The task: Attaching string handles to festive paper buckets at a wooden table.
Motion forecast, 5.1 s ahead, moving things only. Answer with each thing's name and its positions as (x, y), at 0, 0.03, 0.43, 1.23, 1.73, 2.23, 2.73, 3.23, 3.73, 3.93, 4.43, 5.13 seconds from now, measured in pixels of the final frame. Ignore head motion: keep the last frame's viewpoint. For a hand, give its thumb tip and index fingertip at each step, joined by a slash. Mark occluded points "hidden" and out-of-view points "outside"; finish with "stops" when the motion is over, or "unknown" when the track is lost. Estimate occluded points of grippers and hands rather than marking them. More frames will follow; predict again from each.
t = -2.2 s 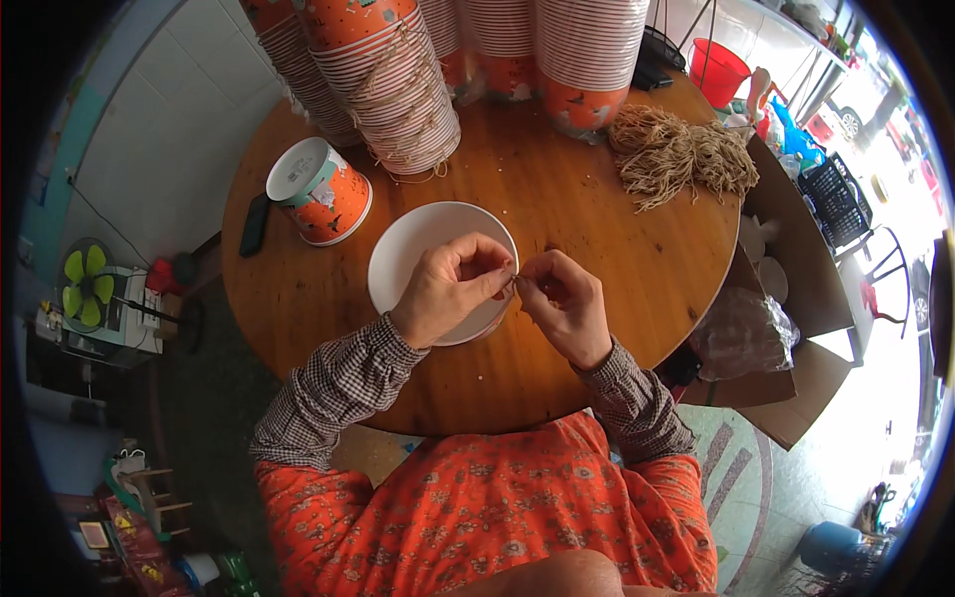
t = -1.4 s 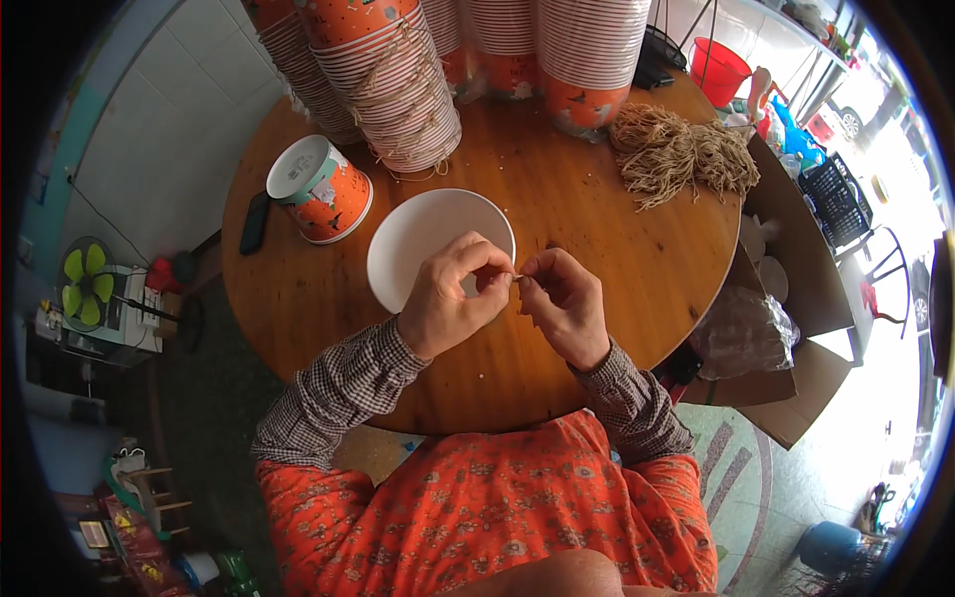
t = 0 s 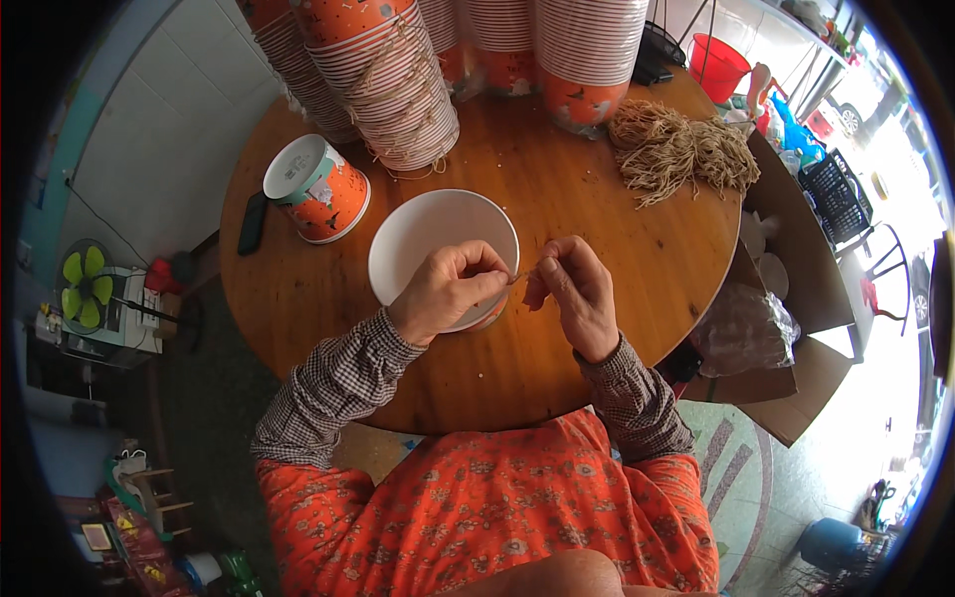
orange paper bucket with white interior: (443, 260) (443, 260) (444, 260) (446, 260) (498, 272) (527, 260) (485, 259) (490, 273) (481, 265) (478, 261) (465, 250) (460, 233)
tan string handle: (522, 275) (522, 275) (528, 268) (558, 266) (578, 269) (572, 254) (558, 254) (582, 301) (468, 319) (464, 310) (491, 325) (519, 233)
left hand: (503, 277)/(506, 282) (503, 279)/(505, 284) (515, 277)/(515, 264) (497, 285)/(492, 282) (528, 314)/(520, 296) (453, 284)/(457, 279) (516, 293)/(538, 270) (575, 330)/(590, 325) (551, 344)/(553, 335) (542, 342)/(541, 336) (465, 305)/(474, 290) (462, 226)/(468, 216)
right hand: (544, 260)/(541, 263) (544, 260)/(542, 262) (544, 260)/(541, 265) (577, 203)/(589, 188) (584, 204)/(586, 198) (736, 187)/(730, 166) (613, 225)/(608, 214) (630, 251)/(624, 243) (614, 307)/(609, 294) (560, 338)/(550, 334) (596, 286)/(591, 291) (686, 213)/(676, 208)

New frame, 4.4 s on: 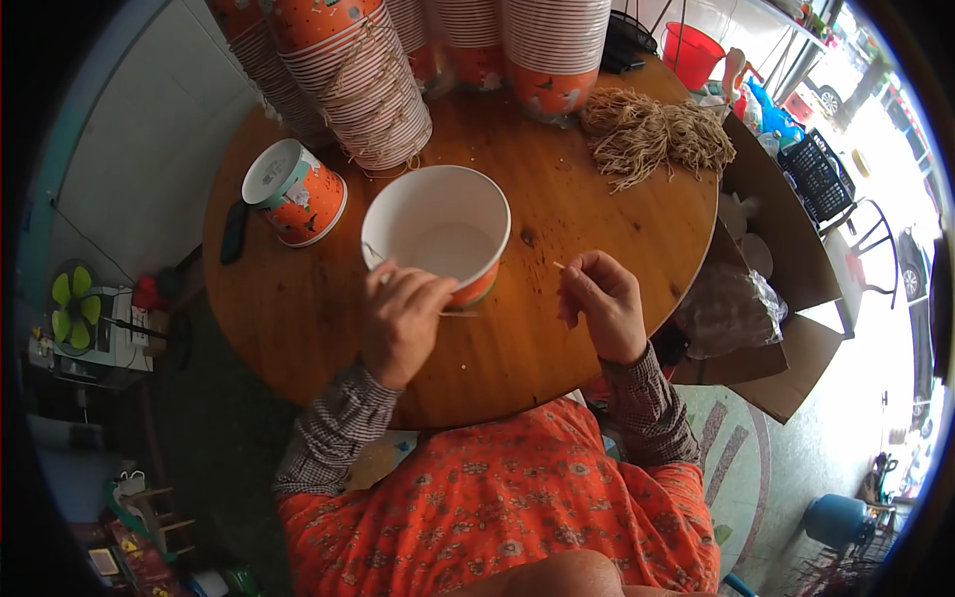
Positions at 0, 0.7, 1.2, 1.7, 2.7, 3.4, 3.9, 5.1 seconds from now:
orange paper bucket with white interior: (440, 240) (434, 223) (466, 205) (467, 202) (469, 208) (460, 210) (459, 225) (448, 228)
tan string handle: (470, 313) (492, 220) (508, 153) (518, 159) (525, 240) (527, 220) (489, 208) (477, 171)
left hand: (443, 295)/(451, 279) (435, 215)/(440, 205) (498, 230)/(490, 233) (519, 235)/(501, 248) (506, 292)/(502, 285) (455, 258)/(451, 248) (423, 234)/(431, 211) (390, 226)/(402, 221)
right hand: (572, 268)/(568, 274) (659, 190)/(648, 186) (541, 230)/(535, 233) (528, 250)/(524, 250) (517, 295)/(517, 293) (514, 299)/(515, 291) (459, 321)/(459, 314) (463, 304)/(458, 294)

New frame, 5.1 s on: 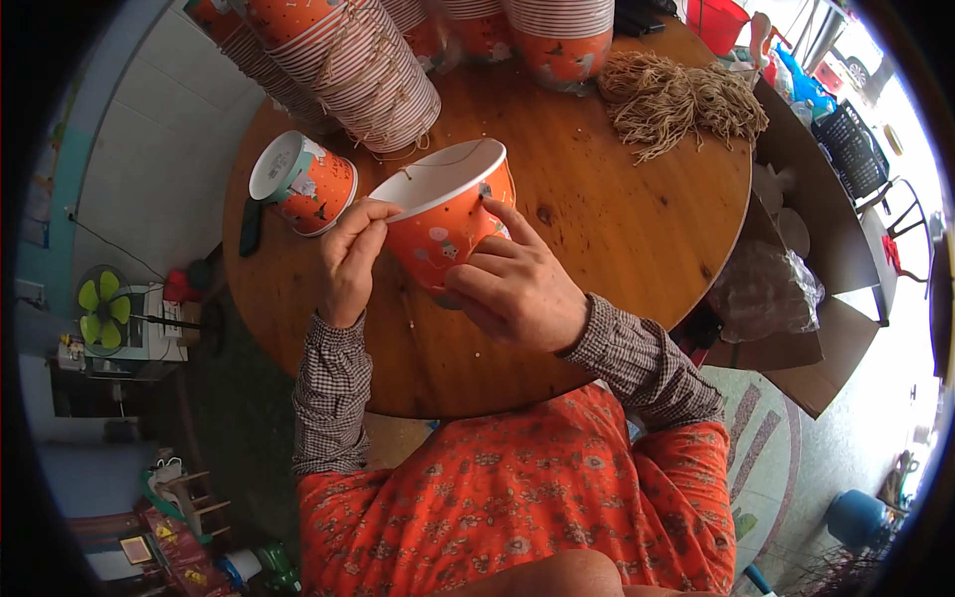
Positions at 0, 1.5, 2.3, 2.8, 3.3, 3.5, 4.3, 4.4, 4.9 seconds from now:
orange paper bucket with white interior: (448, 213) (440, 217) (440, 239) (434, 246) (439, 255) (438, 254) (463, 234) (470, 228) (475, 222)
tan string handle: (472, 151) (462, 233) (477, 243) (494, 256) (520, 254) (530, 255) (488, 252) (492, 247) (539, 210)
left hand: (383, 217)/(397, 210) (441, 245)/(443, 222) (445, 260)/(438, 253) (476, 262)/(478, 247) (491, 272)/(487, 268) (485, 266)/(482, 264) (463, 244)/(465, 237) (476, 241)/(477, 233) (506, 275)/(505, 269)
right hand: (465, 295)/(458, 285) (461, 310)/(453, 301) (483, 255)/(488, 246) (499, 267)/(503, 259) (530, 283)/(529, 270) (543, 294)/(543, 280) (510, 265)/(504, 251) (505, 266)/(499, 251) (514, 276)/(507, 262)

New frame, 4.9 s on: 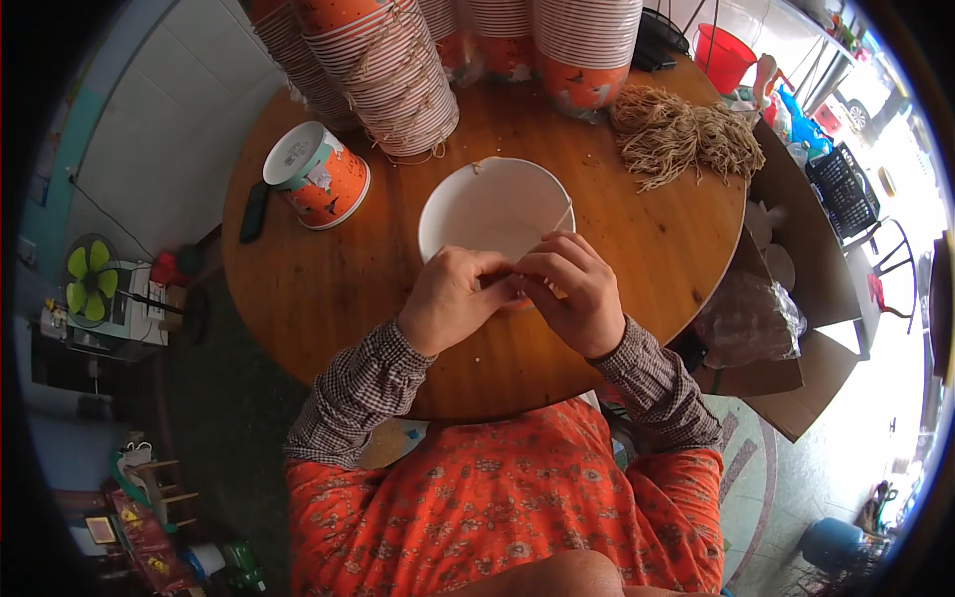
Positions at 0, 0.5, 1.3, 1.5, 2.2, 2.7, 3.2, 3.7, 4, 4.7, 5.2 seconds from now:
tan string handle: (557, 224) (512, 208) (518, 233) (523, 245) (519, 257) (512, 240) (511, 232) (511, 247) (502, 232) (515, 233) (514, 233)
left hand: (519, 281)/(518, 276) (518, 264)/(517, 265) (527, 266)/(541, 269) (525, 258)/(540, 260) (517, 267)/(512, 261) (517, 280)/(523, 279) (520, 278)/(520, 267) (514, 279)/(515, 278) (507, 293)/(505, 285) (507, 290)/(507, 281) (506, 276)/(511, 265)
right hand: (528, 282)/(524, 268) (543, 268)/(520, 235) (569, 241)/(566, 211) (563, 286)/(569, 252) (587, 268)/(586, 256) (534, 278)/(530, 262) (535, 273)/(531, 263) (545, 258)/(542, 240) (531, 276)/(520, 258) (528, 291)/(530, 279) (530, 296)/(531, 280)

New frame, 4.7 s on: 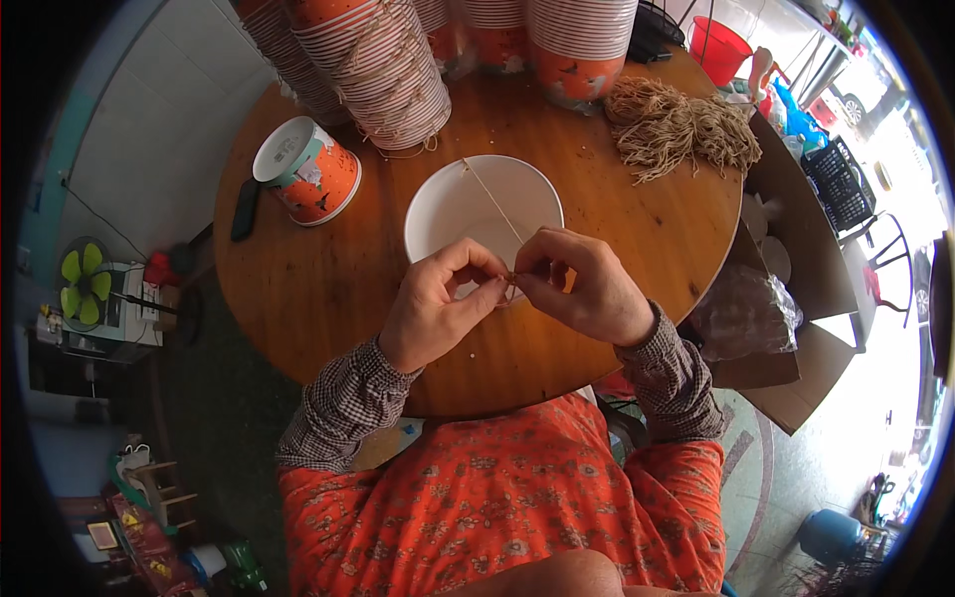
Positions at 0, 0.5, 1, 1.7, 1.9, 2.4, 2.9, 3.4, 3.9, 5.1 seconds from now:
orange paper bucket with white interior: (483, 228) (479, 229) (478, 229) (462, 240) (465, 241) (460, 238) (461, 235) (463, 230) (474, 236) (486, 226)
tan string handle: (510, 227) (509, 228) (512, 229) (488, 232) (489, 232) (489, 231) (497, 221) (504, 221) (493, 218) (556, 225)
left hand: (503, 286)/(503, 276) (502, 271)/(506, 260) (503, 272)/(504, 258) (493, 256)/(508, 259) (493, 252)/(514, 251) (504, 269)/(516, 261) (510, 275)/(516, 271) (517, 285)/(514, 283) (509, 282)/(505, 266) (472, 301)/(477, 296)
right hand: (524, 287)/(526, 274) (526, 292)/(527, 276) (527, 279)/(533, 266) (525, 269)/(529, 254) (525, 270)/(521, 251) (528, 265)/(529, 258) (538, 260)/(533, 253) (536, 240)/(539, 235) (517, 274)/(521, 254) (584, 232)/(581, 227)

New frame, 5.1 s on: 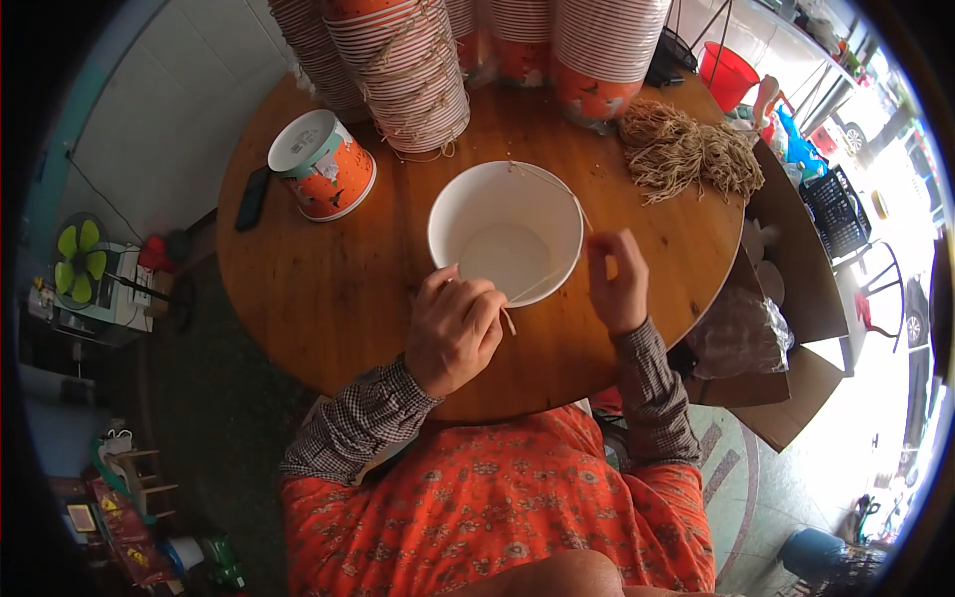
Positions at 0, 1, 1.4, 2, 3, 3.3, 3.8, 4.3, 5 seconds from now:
orange paper bucket with white interior: (504, 234) (522, 31) outside outside outside stops
nested orange paper buckets with teal base: (324, 166) (324, 166) (324, 166) (324, 166) (319, 150) (329, 147) (389, 178) (425, 127) (422, 174)
left hand: (489, 307)/(496, 302) (429, 241)/(425, 215) (441, 248)/(440, 239) (432, 240)/(427, 235) (345, 198)/(308, 188) (316, 202)/(323, 193) (328, 209)/(344, 194) (305, 210)/(335, 199) (392, 245)/(395, 236)
right hand: (597, 247)/(595, 242) (583, 103)/(585, 101) outside outside (320, 120)/(326, 115) (350, 116)/(360, 116) (430, 218)/(439, 212) (456, 204)/(458, 195) (477, 194)/(484, 188)

